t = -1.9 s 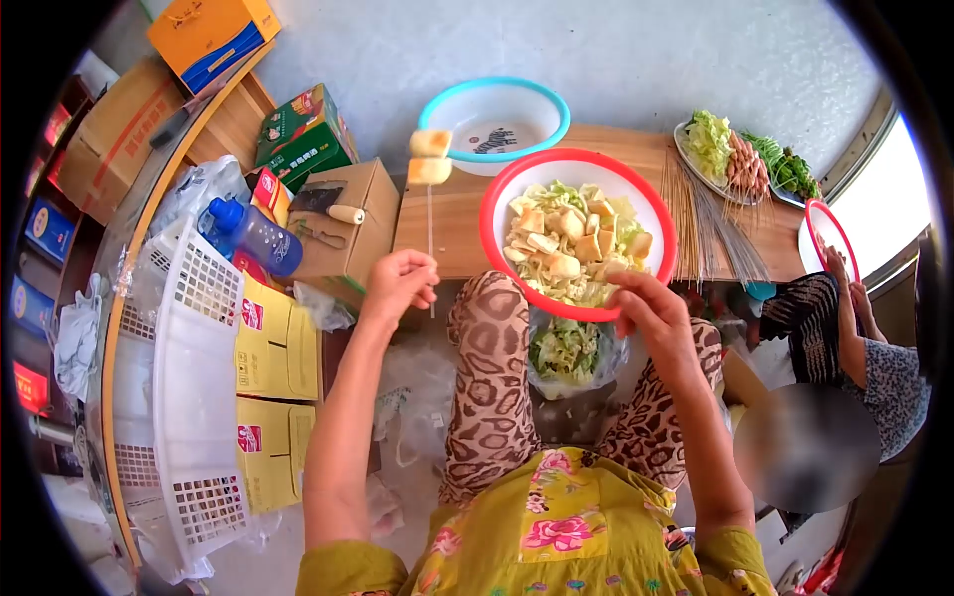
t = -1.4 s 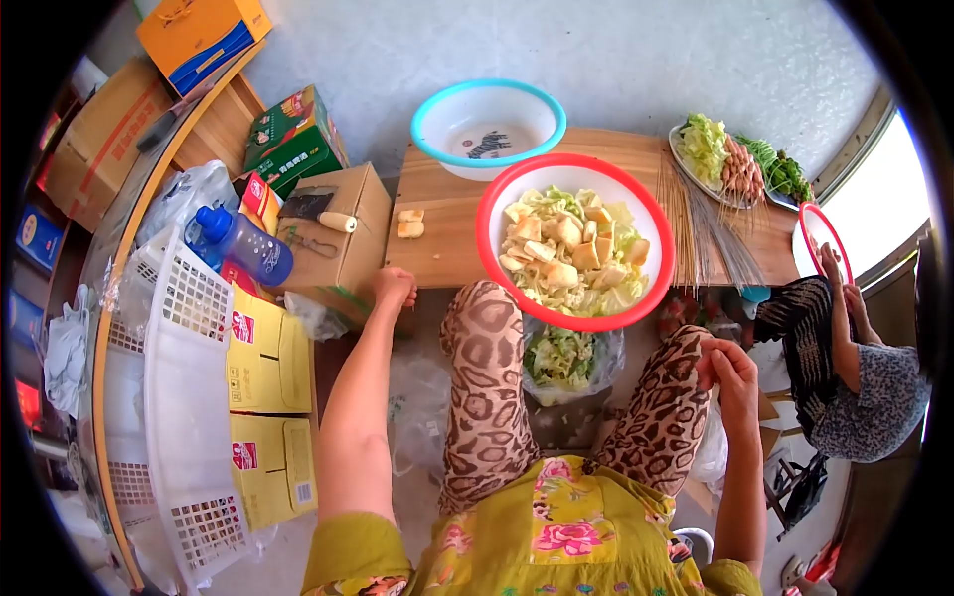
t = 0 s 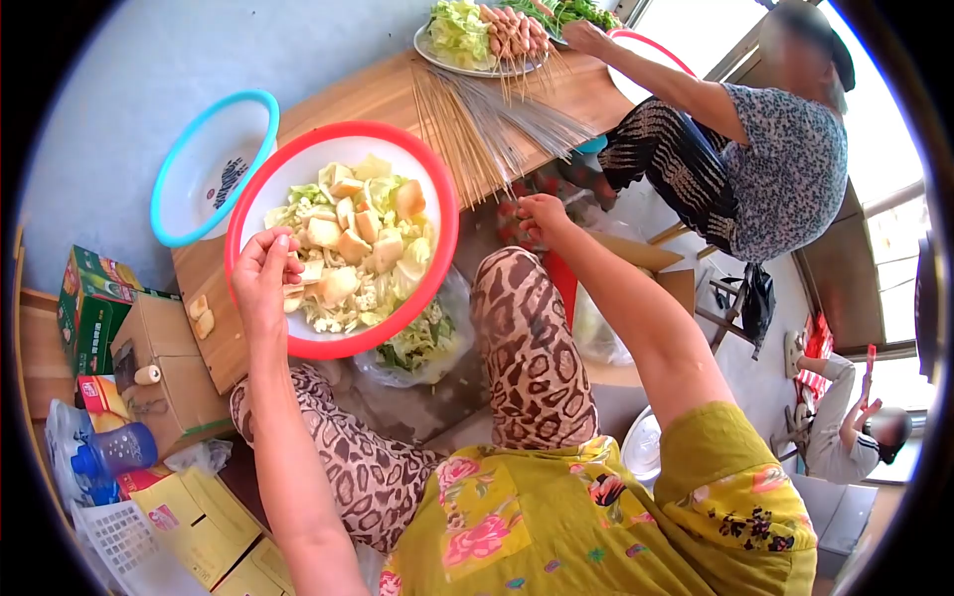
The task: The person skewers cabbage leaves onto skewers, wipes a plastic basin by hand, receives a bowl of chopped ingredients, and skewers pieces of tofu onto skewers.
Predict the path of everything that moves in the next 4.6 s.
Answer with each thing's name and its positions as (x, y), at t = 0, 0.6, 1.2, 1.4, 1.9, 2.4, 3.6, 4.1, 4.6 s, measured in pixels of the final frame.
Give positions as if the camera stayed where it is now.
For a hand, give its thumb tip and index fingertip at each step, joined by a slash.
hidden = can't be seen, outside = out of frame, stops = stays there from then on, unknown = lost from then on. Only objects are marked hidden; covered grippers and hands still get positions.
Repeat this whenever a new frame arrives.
thin skewer: hidden (486, 159) (495, 158) (500, 155) (383, 318) (387, 360) (413, 322) (390, 342) (383, 342)
tofu piece: hidden hidden hidden hidden hidden (324, 294) (338, 282) (311, 255) (306, 257)
left hand: (283, 239)/(287, 233) (306, 243)/(310, 235) (319, 240)/(322, 232) (315, 240)/(320, 233) (278, 245)/(300, 232) (269, 264)/(277, 264) (335, 293)/(324, 277) (296, 264)/(301, 252) (290, 266)/(297, 255)
right hand: (518, 199)/(519, 202) (508, 199)/(511, 204) (517, 196)/(520, 203) (534, 195)/(533, 205) (443, 389)/(452, 393) (436, 407)/(443, 408) (446, 357)/(432, 365) (439, 381)/(417, 378) (431, 382)/(408, 380)

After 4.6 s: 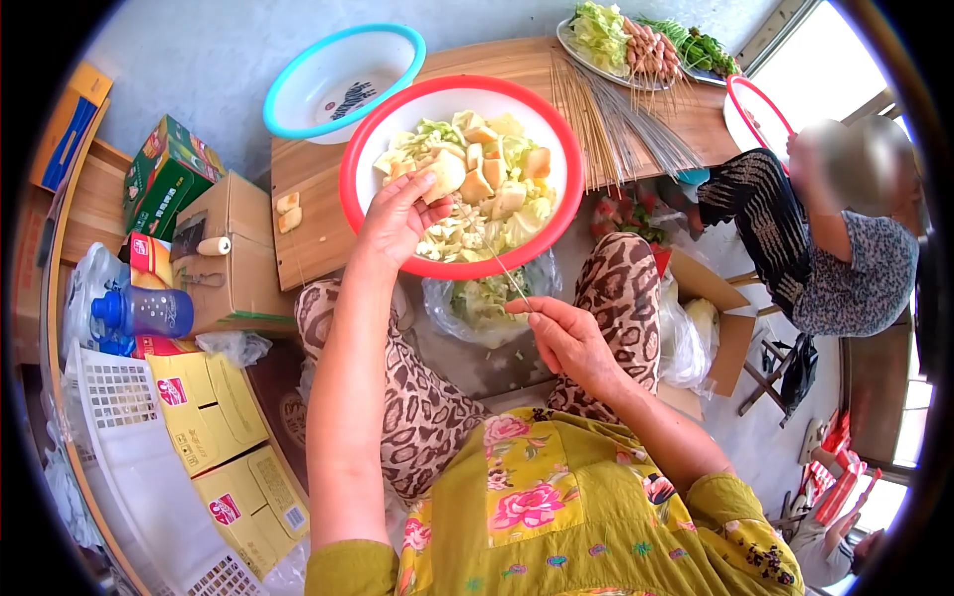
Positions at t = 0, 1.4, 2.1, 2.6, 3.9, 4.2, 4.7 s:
thin skewer: (502, 268) (493, 252) (537, 252) (532, 257) (501, 262) stops
tofu piece: (443, 174) (466, 196) (521, 213) (516, 223) (483, 234) stops
tofu piece: hidden (400, 177) (403, 172) (406, 176) (437, 171) stops
left hand: (429, 175)/(436, 170) (453, 192)/(460, 189) (420, 194)/(425, 178) (424, 206)/(425, 195) (428, 177)/(426, 175) (425, 176)/(424, 177) (426, 183)/(424, 185)
right hand: (537, 318)/(512, 312) (519, 295)/(497, 291) (554, 290)/(533, 285) (555, 302)/(533, 297) (538, 314)/(518, 306) stops

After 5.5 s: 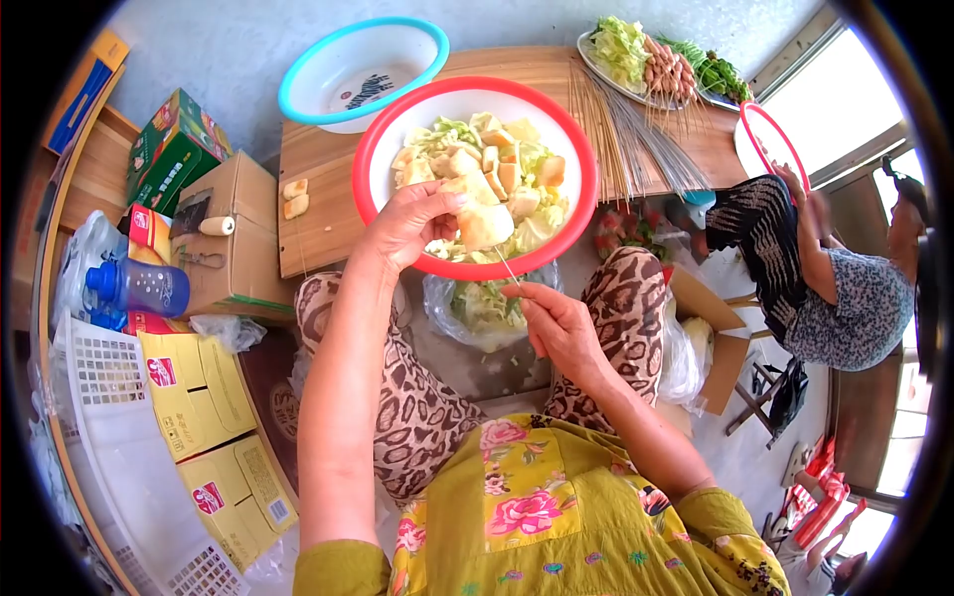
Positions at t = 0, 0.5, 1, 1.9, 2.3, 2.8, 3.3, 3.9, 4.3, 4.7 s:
thin skewer: (501, 258) (502, 250) (498, 245) (488, 233) (478, 226) (481, 227) (498, 213) (446, 162) (287, 214) (292, 236)
tofu piece: (486, 226) (489, 218) (487, 217) (475, 208) (462, 198) (462, 198) (488, 181) (449, 110) (282, 165) (288, 207)
tofu piece: (470, 192) (473, 187) (473, 186) (460, 176) (446, 168) (445, 165) (476, 149) (452, 70) (282, 134) (289, 191)
left hand: (460, 196)/(466, 192) (469, 192)/(476, 180) (467, 193)/(476, 179) (463, 185)/(468, 161) (449, 177)/(452, 154) (434, 164)/(448, 154) (441, 164)/(454, 168) (459, 281)/(457, 267) (302, 284)/(304, 272) (299, 265)/(300, 260)
right hand: (528, 306)/(510, 296) (526, 297)/(508, 286) (522, 294)/(500, 286) (506, 272)/(484, 268) (504, 274)/(483, 272) (506, 273)/(483, 270) (515, 253)/(492, 248) (447, 206)/(423, 196) (465, 240)/(445, 229) (574, 280)/(559, 276)

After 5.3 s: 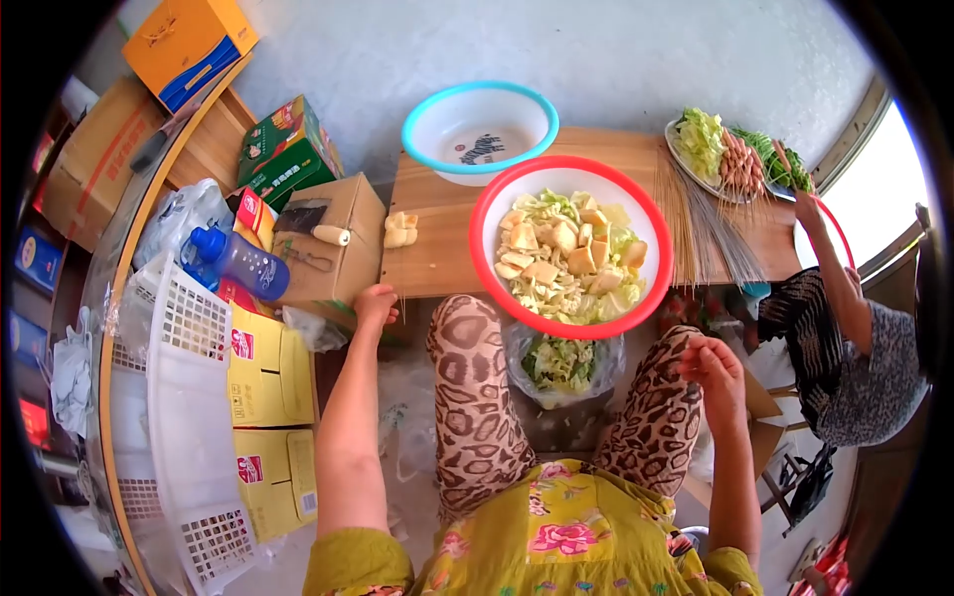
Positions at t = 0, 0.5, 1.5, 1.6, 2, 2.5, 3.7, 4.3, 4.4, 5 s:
thin skewer: hidden hidden (697, 255) (704, 259) (720, 285) (621, 341) (638, 329) (611, 318) stops
tofu piece: hidden hidden hidden hidden hidden hidden (598, 241) (570, 221) stops
left hand: (393, 294)/(392, 288) (508, 193)/(509, 185) (573, 216)/(575, 212) (575, 217)/(577, 214) (580, 221)/(584, 219) (581, 217)/(591, 223) (583, 242)/(584, 234) (555, 217)/(556, 217) stops
right hand: (707, 347)/(695, 343) (729, 350)/(721, 347) (705, 287)/(703, 290) (708, 292)/(705, 295) (726, 326)/(722, 330) (638, 393)/(636, 400) (648, 374)/(636, 373) (626, 358)/(613, 356) stops

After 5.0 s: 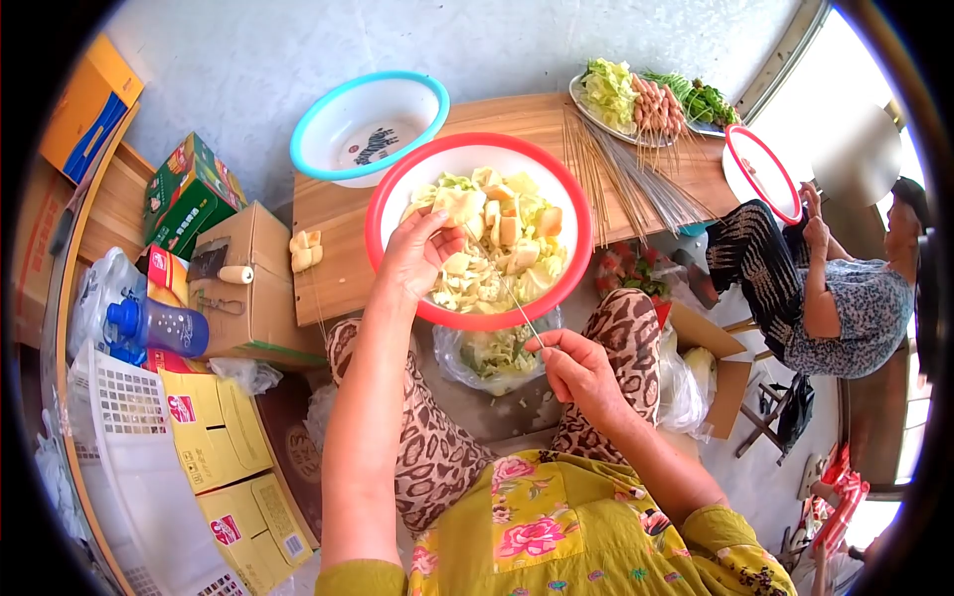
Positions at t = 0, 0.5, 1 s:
thin skewer: (522, 310) (522, 307) (512, 290)
tofu piece: (462, 207) (469, 213) (481, 226)
left hand: (442, 211)/(444, 207) (451, 219)/(452, 211) (464, 231)/(465, 221)
right hand: (547, 350)/(531, 351) (546, 347)/(531, 346) (540, 334)/(522, 332)

